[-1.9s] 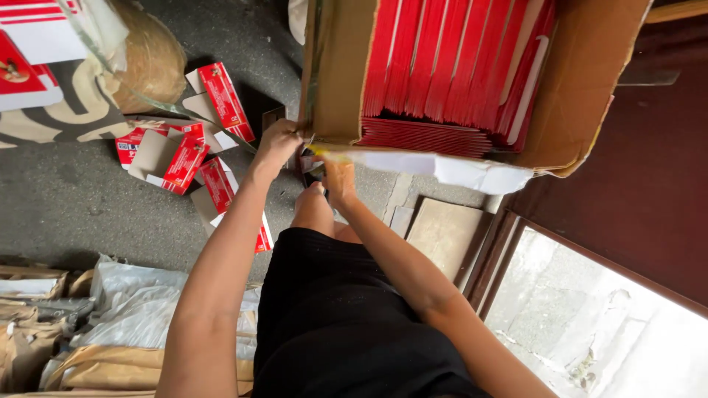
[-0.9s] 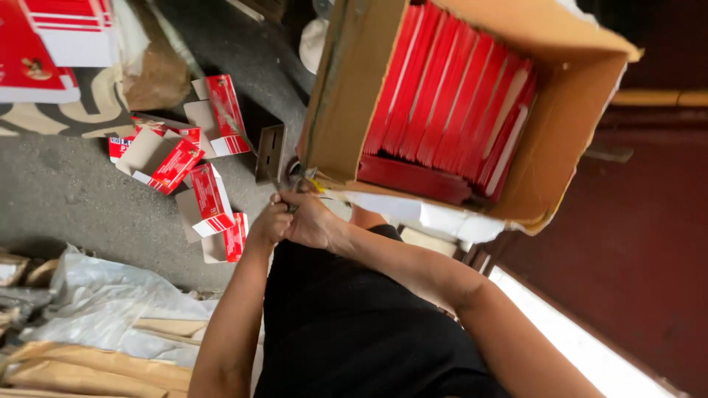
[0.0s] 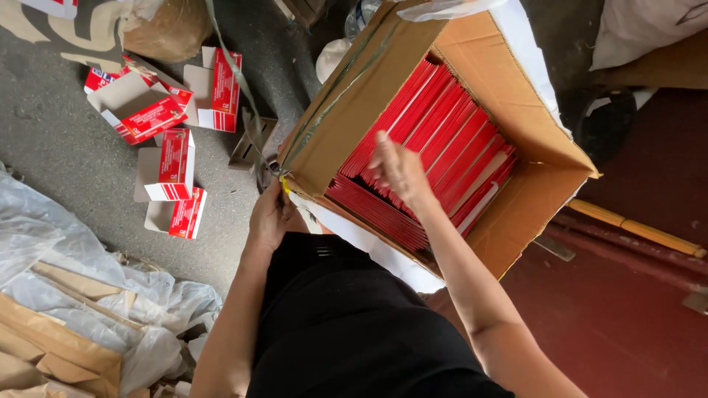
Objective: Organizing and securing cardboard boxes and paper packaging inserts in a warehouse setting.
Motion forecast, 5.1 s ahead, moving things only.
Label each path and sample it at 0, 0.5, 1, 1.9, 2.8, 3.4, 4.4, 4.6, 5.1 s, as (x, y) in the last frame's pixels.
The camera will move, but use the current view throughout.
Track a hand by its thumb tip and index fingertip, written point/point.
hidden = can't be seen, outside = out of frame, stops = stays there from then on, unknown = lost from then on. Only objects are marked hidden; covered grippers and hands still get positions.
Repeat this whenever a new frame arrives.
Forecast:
green plastic twine strand: (246, 94) (258, 126) (271, 159) (291, 169) (260, 147) (249, 122) (261, 104) (266, 93) (263, 140)
left hand: (274, 177)/(285, 193) (280, 173)/(287, 195) (287, 179)/(297, 203) (289, 167)/(302, 186) (291, 165)/(291, 188) (286, 159)/(299, 178) (271, 162)/(283, 157) (294, 152)/(296, 150) (289, 153)/(294, 153)
right hand: (371, 130)/(363, 144) (326, 120)/(330, 152) (288, 165)/(283, 169) (300, 158)/(293, 161) (308, 140)/(297, 139) (299, 139)/(282, 138) (299, 137)/(293, 132) (270, 149)/(263, 143) (277, 155)/(279, 148)

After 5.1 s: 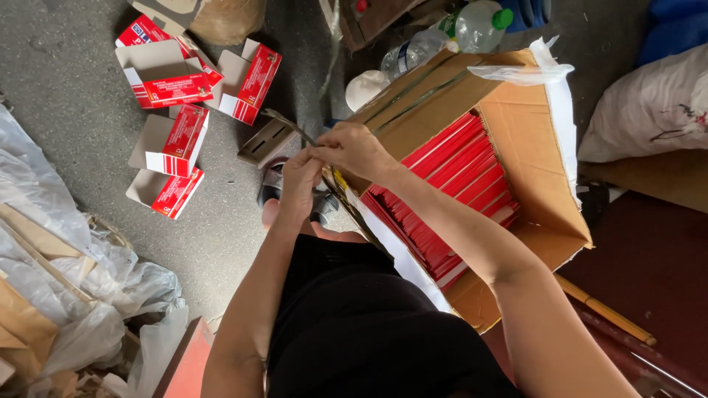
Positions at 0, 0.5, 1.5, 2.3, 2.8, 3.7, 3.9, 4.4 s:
green plastic twine strand: (304, 135) (307, 112) (313, 131) (327, 111) (330, 116) (380, 116) (376, 111) (384, 110)
left hand: (322, 155)/(327, 156) (312, 165)/(319, 178) (316, 130)/(305, 123) (332, 164)/(329, 137) (327, 163)/(330, 146) (326, 158)/(327, 147) (325, 155)/(321, 147) (320, 150)/(321, 152)
right hand: (317, 152)/(319, 146) (322, 125)/(324, 132) (310, 148)/(325, 161) (333, 161)/(327, 161) (325, 165)/(324, 161) (327, 150)/(328, 144) (329, 152)/(330, 144) (332, 156)/(331, 147)

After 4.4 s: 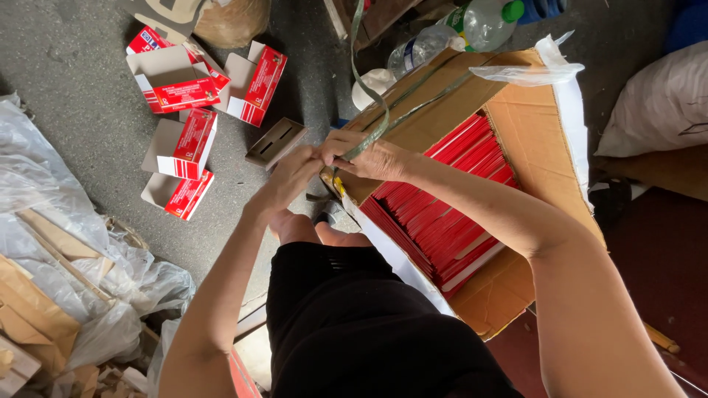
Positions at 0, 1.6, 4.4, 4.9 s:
green twine roll in clear plastic bag: hidden hidden outside (190, 139)
left hand: (318, 161)/(321, 163) (331, 155)/(330, 142) outside (203, 150)/(204, 148)
right hand: (330, 169)/(328, 160) outside outside (183, 214)/(132, 164)

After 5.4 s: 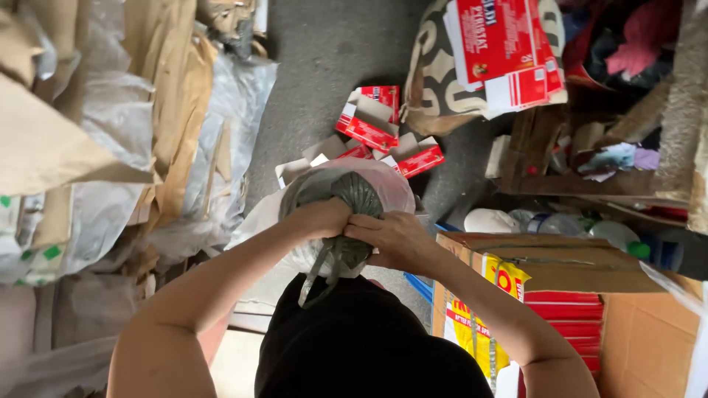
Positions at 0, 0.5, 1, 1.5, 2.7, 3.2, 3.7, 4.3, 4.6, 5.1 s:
green twine roll in clear plastic bag: (345, 212) (300, 246) (65, 287) outside hidden hidden outside outside outside outside
left hand: (342, 226)/(339, 226) (306, 295)/(281, 277) (94, 297)/(91, 292) outside unknown
right hand: (366, 261)/(346, 232) (315, 290)/(306, 255) (196, 233)/(202, 221) (323, 248)/(329, 250) outside outside outside outside outside outside

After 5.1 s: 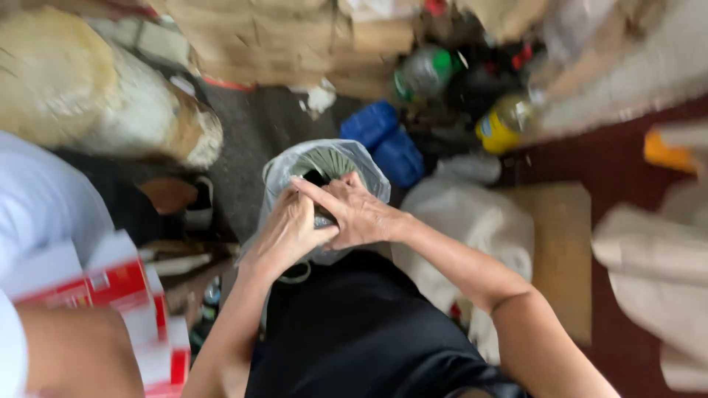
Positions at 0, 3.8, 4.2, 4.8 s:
right hand: (329, 247)/(298, 179) outside outside outside

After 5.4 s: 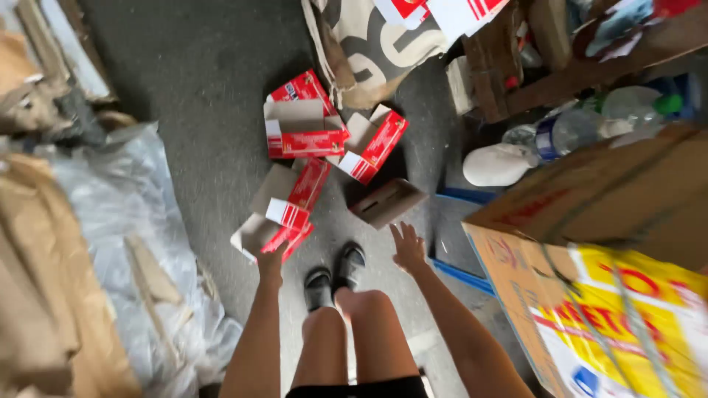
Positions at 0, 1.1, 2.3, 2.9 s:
red medicine carton with slotted insert: (387, 203) (322, 162) (363, 252) (344, 254)
red and white medicine carton: (293, 193) (293, 193) (342, 219) (336, 223)
left hand: (285, 237)/(260, 229) (311, 202)/(308, 204) (317, 260)/(304, 215) (302, 227)/(284, 208)
right hand: (396, 251)/(391, 220) (346, 159)/(343, 151) (378, 227)/(394, 203) (369, 249)/(380, 221)

